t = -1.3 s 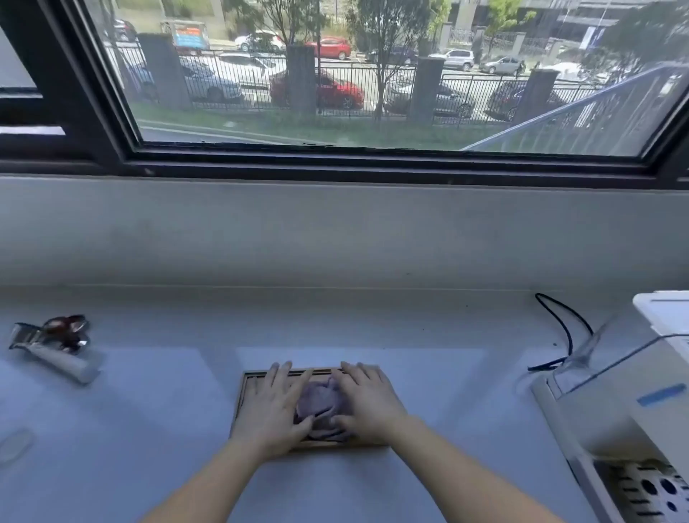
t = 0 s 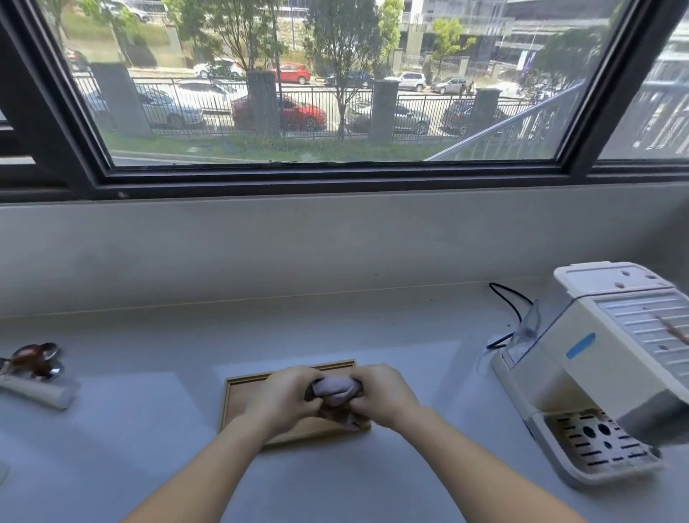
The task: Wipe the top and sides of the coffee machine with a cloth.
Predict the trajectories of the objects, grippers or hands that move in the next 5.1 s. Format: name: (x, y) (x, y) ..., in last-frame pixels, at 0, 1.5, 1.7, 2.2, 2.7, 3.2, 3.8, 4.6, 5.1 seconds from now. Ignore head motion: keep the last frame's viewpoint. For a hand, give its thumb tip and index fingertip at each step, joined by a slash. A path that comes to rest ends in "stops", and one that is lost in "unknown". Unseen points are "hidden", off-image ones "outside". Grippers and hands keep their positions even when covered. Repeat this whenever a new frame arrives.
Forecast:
gray-purple cloth: (336, 396) (688, 349) outside outside outside outside (662, 329) (688, 334) (684, 344)
left hand: (320, 398)/(326, 383) (643, 353)/(665, 323) outside outside outside outside outside outside outside/(668, 350)
right hand: (358, 400)/(361, 396) outside outside outside outside outside (679, 319)/(655, 300) outside/(673, 309) outside/(683, 326)

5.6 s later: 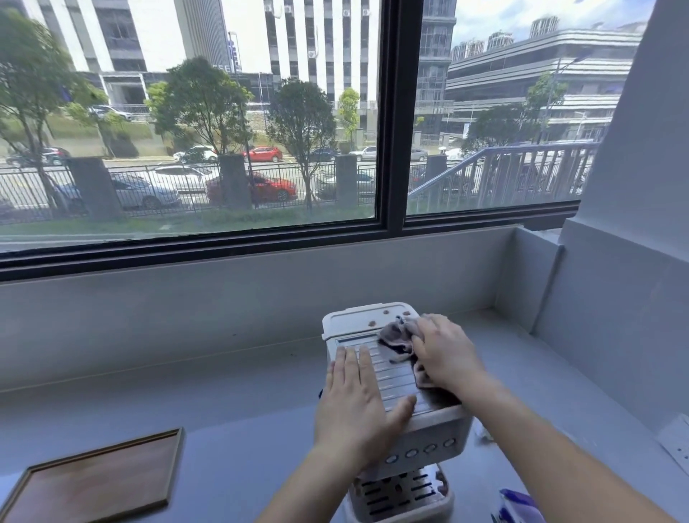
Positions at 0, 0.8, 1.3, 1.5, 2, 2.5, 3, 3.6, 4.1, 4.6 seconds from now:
gray-purple cloth: (402, 342) (397, 329) (372, 310) (364, 314) (385, 298) (341, 316) (383, 354) (379, 385) (389, 425) (395, 443)
left hand: (409, 393)/(361, 342) (407, 397)/(362, 345) (405, 398)/(360, 345) (407, 398)/(361, 346) (406, 395)/(362, 344) (404, 398)/(356, 338) (407, 396)/(352, 331) (370, 401)/(376, 384) (386, 448)/(392, 415) (394, 464)/(396, 438)
right hand: (418, 336)/(417, 330) (412, 324)/(412, 323) (369, 308)/(377, 312) (365, 314)/(367, 312) (387, 300)/(389, 304) (347, 322)/(348, 313) (373, 325)/(362, 308) (420, 326)/(414, 327) (395, 336)/(400, 334) (383, 341)/(392, 332)

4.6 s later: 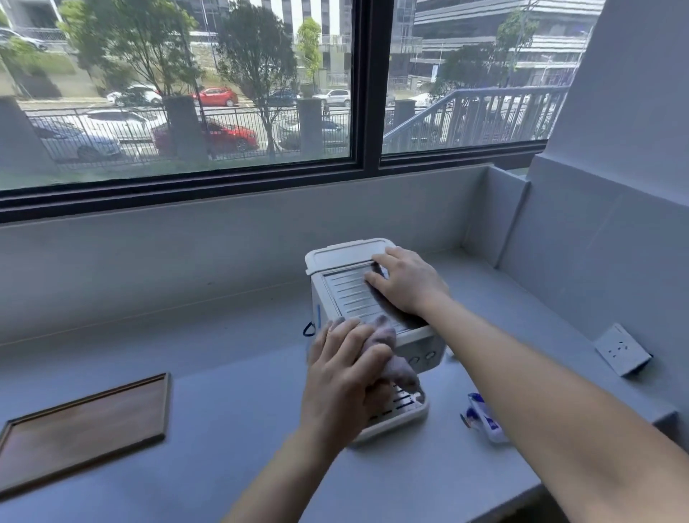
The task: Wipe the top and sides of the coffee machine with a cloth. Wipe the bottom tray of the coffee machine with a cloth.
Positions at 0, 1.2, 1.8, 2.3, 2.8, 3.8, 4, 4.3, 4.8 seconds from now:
gray-purple cloth: (385, 356) (479, 336) (447, 447) (445, 427) (430, 434) (422, 398) (420, 379) (427, 409) (396, 377)
left hand: (385, 373)/(386, 351) (483, 292)/(475, 270) (406, 340)/(392, 314) (375, 466)/(354, 429) (381, 468)/(355, 427) stops
right hand: (368, 272)/(375, 265) (493, 308)/(492, 301) (443, 429)/(442, 420) (446, 440)/(442, 431) (430, 443)/(423, 432) (425, 410)/(417, 399) (420, 387)/(413, 382) (421, 401)/(412, 387) (399, 394)/(395, 386)

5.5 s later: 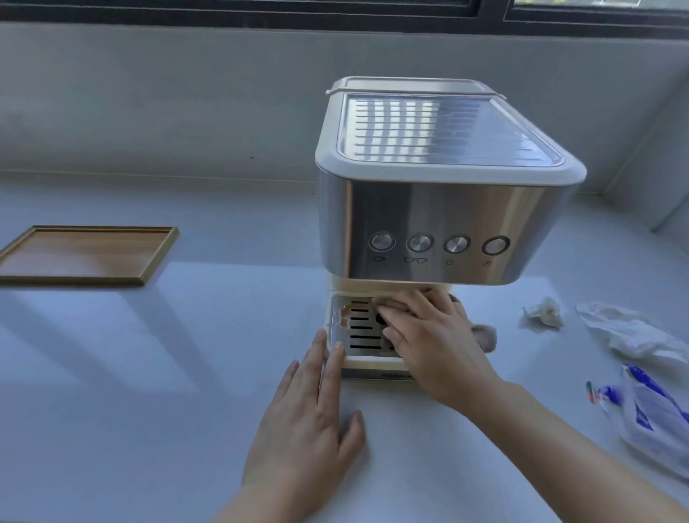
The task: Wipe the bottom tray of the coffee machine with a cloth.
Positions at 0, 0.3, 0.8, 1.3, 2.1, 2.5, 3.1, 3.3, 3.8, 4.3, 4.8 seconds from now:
gray-purple cloth: (431, 318) (421, 305) (403, 310) (416, 323) (389, 314) (386, 312) (404, 329) (438, 331) (391, 327) (348, 326) (422, 411)
left hand: (357, 414)/(336, 345) (358, 412)/(338, 339) (356, 414)/(337, 342) (355, 414)/(338, 342) (343, 406)/(334, 352) (338, 407)/(332, 356) (339, 396)/(327, 340) (447, 353)/(439, 303) (396, 329)/(391, 316) (339, 304)/(349, 303) (443, 442)/(433, 431)
right hand: (389, 328)/(381, 314) (424, 322)/(420, 322) (371, 330)/(363, 309) (377, 349)/(369, 324) (357, 322)/(344, 303) (346, 321)/(332, 298) (411, 367)/(453, 299) (458, 357)/(468, 323) (431, 357)/(430, 325) (429, 357)/(430, 327) (443, 352)/(431, 325)

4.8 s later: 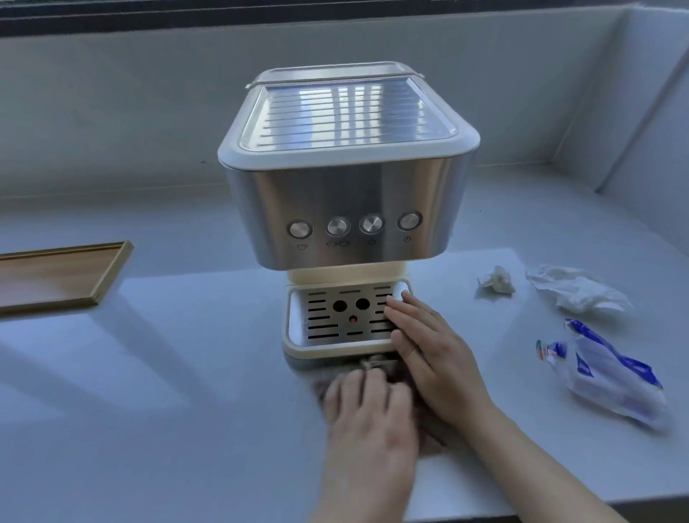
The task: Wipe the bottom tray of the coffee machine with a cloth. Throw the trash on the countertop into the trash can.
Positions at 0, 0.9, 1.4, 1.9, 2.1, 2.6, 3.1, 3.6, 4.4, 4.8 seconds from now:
gray-purple cloth: (382, 390) (434, 291) (433, 376) (325, 427) (346, 432) (255, 416) (133, 403) (135, 411) (94, 413) (84, 400)
left hand: (404, 417)/(394, 408) (324, 376)/(301, 322) (318, 375)/(298, 320) (250, 463)/(265, 379) (271, 497)/(286, 386) (158, 435)/(159, 425) outside/(2, 410) outside/(20, 400) (34, 426)/(62, 361) (206, 453)/(220, 372)
right hand: (397, 331)/(385, 307) (431, 299)/(422, 285) (430, 400)/(422, 378) (287, 494)/(282, 393) (330, 484)/(323, 383) (205, 435)/(208, 416) (47, 412)/(55, 377) (41, 427)/(51, 370) (77, 435)/(113, 358) (230, 453)/(257, 372)

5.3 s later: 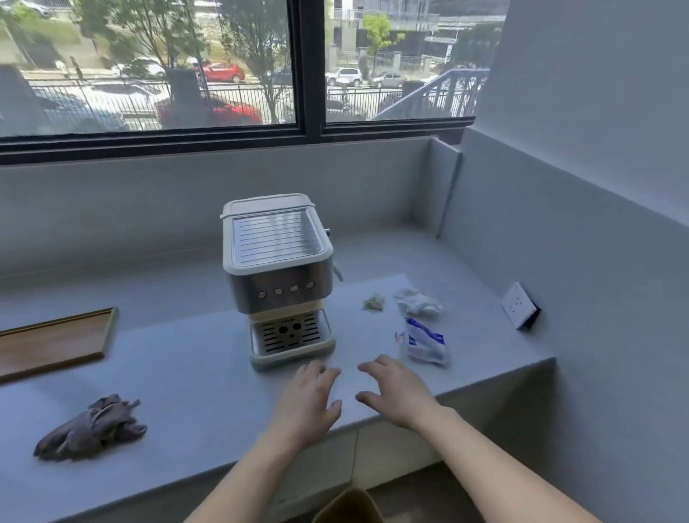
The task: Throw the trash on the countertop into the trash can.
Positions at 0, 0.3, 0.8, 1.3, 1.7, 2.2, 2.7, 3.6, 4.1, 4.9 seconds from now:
blue and white plastic packet: (424, 342) (424, 342) (424, 342) (429, 352) (412, 347) (408, 345) (401, 352) (351, 478) outside outside
clear plastic lid: hidden hidden (443, 305) (443, 305) (439, 303) (463, 292) (461, 293) (396, 418) (387, 513) outside
left hand: (341, 395)/(338, 363) (373, 374)/(372, 346) (415, 343)/(411, 316) (428, 345)/(424, 328) (417, 338)/(409, 328) (413, 339)/(403, 328) (405, 349)/(395, 341) (352, 477)/(337, 466) outside outside
right hand: (356, 390)/(358, 359) (392, 370)/(394, 345) (441, 342)/(442, 322) (451, 301)/(460, 303) (453, 309)/(454, 311) (476, 295)/(473, 294) (477, 295)/(474, 292) (416, 402)/(413, 398) (402, 498)/(400, 495) (377, 517)/(374, 521)

